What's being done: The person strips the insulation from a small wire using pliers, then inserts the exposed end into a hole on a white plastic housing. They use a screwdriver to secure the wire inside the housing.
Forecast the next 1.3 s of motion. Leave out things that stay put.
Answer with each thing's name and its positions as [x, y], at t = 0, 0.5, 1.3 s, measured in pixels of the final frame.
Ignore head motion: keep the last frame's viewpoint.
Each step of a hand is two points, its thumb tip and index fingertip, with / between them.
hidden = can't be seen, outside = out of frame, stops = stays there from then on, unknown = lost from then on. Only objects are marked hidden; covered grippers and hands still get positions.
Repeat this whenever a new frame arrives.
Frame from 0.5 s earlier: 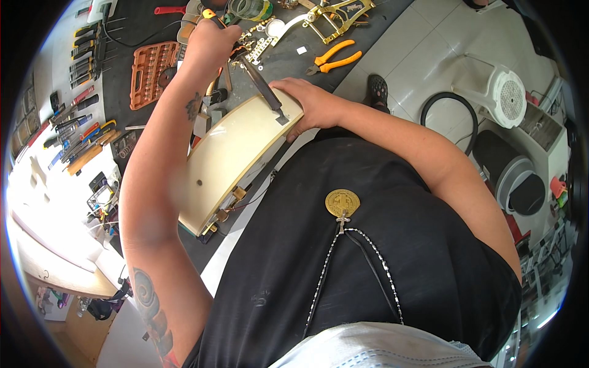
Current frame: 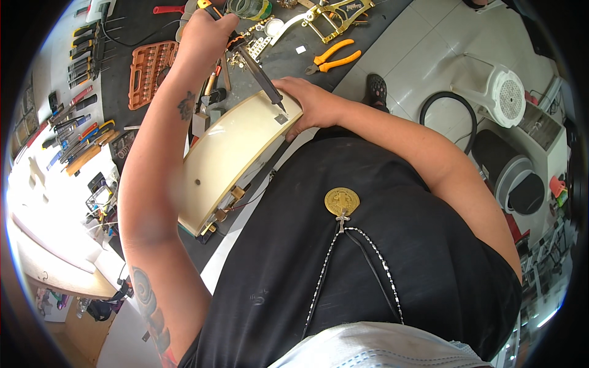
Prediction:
hand saw with yellow and black handle: [245, 57] [262, 41] [280, 30]
left hand: [232, 19]/[228, 27] outside outside

